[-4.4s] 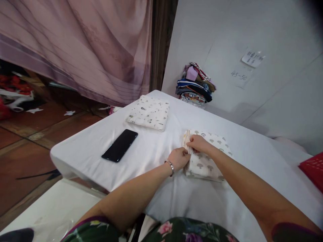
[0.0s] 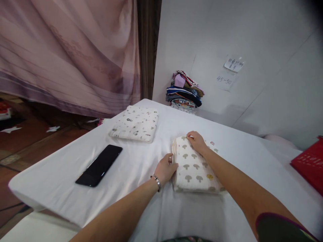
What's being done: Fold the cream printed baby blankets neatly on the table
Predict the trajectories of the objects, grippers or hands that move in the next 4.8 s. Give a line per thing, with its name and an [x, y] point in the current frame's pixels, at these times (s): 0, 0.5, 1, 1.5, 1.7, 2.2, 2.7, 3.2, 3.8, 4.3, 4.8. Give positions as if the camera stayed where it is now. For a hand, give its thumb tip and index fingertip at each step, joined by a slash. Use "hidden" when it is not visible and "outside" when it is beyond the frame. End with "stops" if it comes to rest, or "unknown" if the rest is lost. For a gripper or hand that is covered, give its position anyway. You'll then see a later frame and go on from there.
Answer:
cream mushroom-print baby blanket: [198, 164] [197, 165] [197, 165] [198, 165] [197, 164] [198, 165] [202, 165] [204, 167] [202, 165] [202, 168] [198, 162]
left hand: [176, 165]/[173, 155] [176, 165]/[173, 155] [176, 163]/[172, 154] [176, 163]/[173, 153] [176, 163]/[172, 153] [176, 164]/[173, 154] [199, 192]/[196, 170] [202, 201]/[211, 192] [206, 192]/[212, 185] [184, 167]/[193, 163] [173, 160]/[167, 156]
right hand: [188, 138]/[186, 139] [180, 140]/[178, 140] [184, 142]/[184, 134] [203, 157]/[203, 146] [206, 161]/[205, 152] [217, 173]/[216, 162] [214, 188]/[211, 173] [212, 153]/[208, 145] [202, 146]/[194, 142] [212, 153]/[206, 153] [222, 163]/[214, 163]

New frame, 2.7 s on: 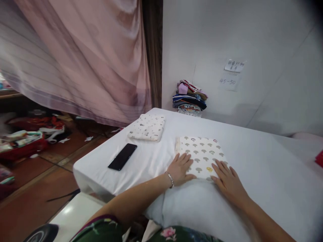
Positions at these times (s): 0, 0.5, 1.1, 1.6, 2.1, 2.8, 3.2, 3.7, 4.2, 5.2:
left hand: [196, 177]/[195, 160] [198, 183]/[205, 175] [203, 177]/[208, 172] [183, 157]/[191, 154] [175, 152]/[171, 150] [184, 150]/[181, 142] [220, 154]/[212, 157] [216, 154]/[213, 157] [215, 150]/[210, 151] [213, 149]/[210, 152]
right hand: [213, 177]/[211, 165] [210, 147]/[207, 141] [203, 143]/[197, 140] [211, 147]/[207, 149] [219, 155]/[214, 156] [224, 164]/[222, 167] [223, 168]/[223, 170] [221, 167]/[220, 167] [221, 168]/[223, 173] [225, 167]/[224, 172]

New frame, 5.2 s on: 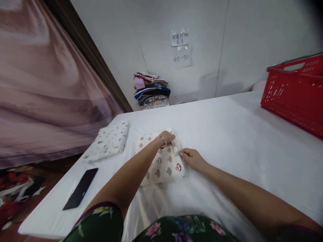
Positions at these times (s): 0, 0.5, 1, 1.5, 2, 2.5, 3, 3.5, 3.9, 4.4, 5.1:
left hand: [172, 139]/[171, 143] [178, 139]/[173, 142] [174, 141]/[172, 143] [175, 141]/[173, 143] [179, 143]/[174, 141] [176, 143]/[174, 143] [176, 143]/[173, 144] [179, 141]/[175, 143] [149, 140]/[147, 141] [140, 156]/[139, 162] [142, 161]/[139, 161]
right hand: [181, 154]/[182, 159] [183, 158]/[183, 160] [179, 158]/[183, 162] [181, 154]/[184, 158] [179, 158]/[176, 159] [179, 157]/[181, 160] [178, 154]/[182, 160] [177, 155]/[183, 163] [177, 157]/[180, 158] [175, 159]/[180, 149] [182, 163]/[188, 150]

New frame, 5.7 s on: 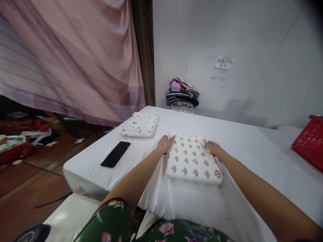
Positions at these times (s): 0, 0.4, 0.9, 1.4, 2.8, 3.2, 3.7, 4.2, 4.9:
left hand: [174, 137]/[168, 138] [171, 139]/[168, 141] [182, 142]/[178, 135] [170, 145]/[167, 141] [174, 154]/[176, 155] [173, 162]/[167, 153] [184, 158]/[179, 147] [185, 146]/[179, 138] [174, 136]/[170, 140]
right hand: [205, 141]/[208, 142] [201, 140]/[202, 144] [194, 140]/[196, 135] [210, 149]/[212, 146] [212, 163]/[206, 162] [213, 168]/[217, 159] [196, 163]/[198, 151] [193, 147]/[196, 139] [205, 143]/[204, 145]

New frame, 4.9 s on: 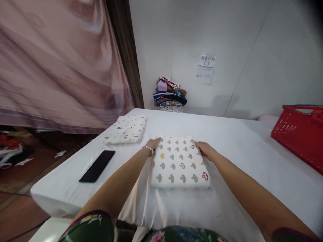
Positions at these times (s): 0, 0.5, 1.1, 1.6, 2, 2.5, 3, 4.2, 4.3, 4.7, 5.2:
cream mushroom-print baby blanket: [180, 161] [180, 159] [179, 154] [179, 154] [179, 153] [178, 154] [178, 154] [178, 156] stops
left hand: [162, 138]/[159, 143] [163, 134]/[161, 136] [163, 136]/[157, 133] [172, 152]/[169, 144] [175, 163]/[173, 152] [166, 174]/[176, 161] [162, 176]/[173, 162] [170, 143]/[164, 137] [169, 144]/[164, 137] [161, 137]/[158, 135] [162, 134]/[159, 136]
right hand: [194, 142]/[193, 144] [191, 136]/[195, 133] [198, 139]/[199, 137] [191, 156]/[192, 146] [191, 169]/[190, 156] [196, 174]/[186, 164] [199, 175]/[186, 165] [179, 147]/[181, 138] [181, 146]/[183, 138] [180, 142]/[182, 136] [171, 140]/[172, 135]

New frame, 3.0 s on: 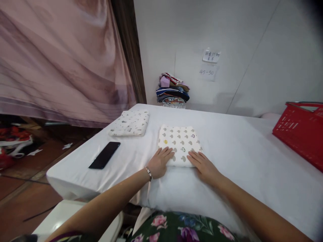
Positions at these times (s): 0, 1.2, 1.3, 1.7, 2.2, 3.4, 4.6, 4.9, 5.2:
left hand: [164, 166]/[175, 153] [172, 136]/[166, 130] [171, 137]/[166, 131] [163, 130]/[161, 129] [164, 128]/[162, 130] [172, 132]/[168, 127] [162, 142]/[160, 139] [162, 142]/[160, 138] [165, 142]/[160, 138]
right hand: [199, 166]/[187, 156] [181, 140]/[183, 132] [182, 140]/[185, 132] [182, 136]/[184, 130] [173, 134]/[174, 129] [174, 132]/[175, 128] [190, 136]/[194, 131] stops

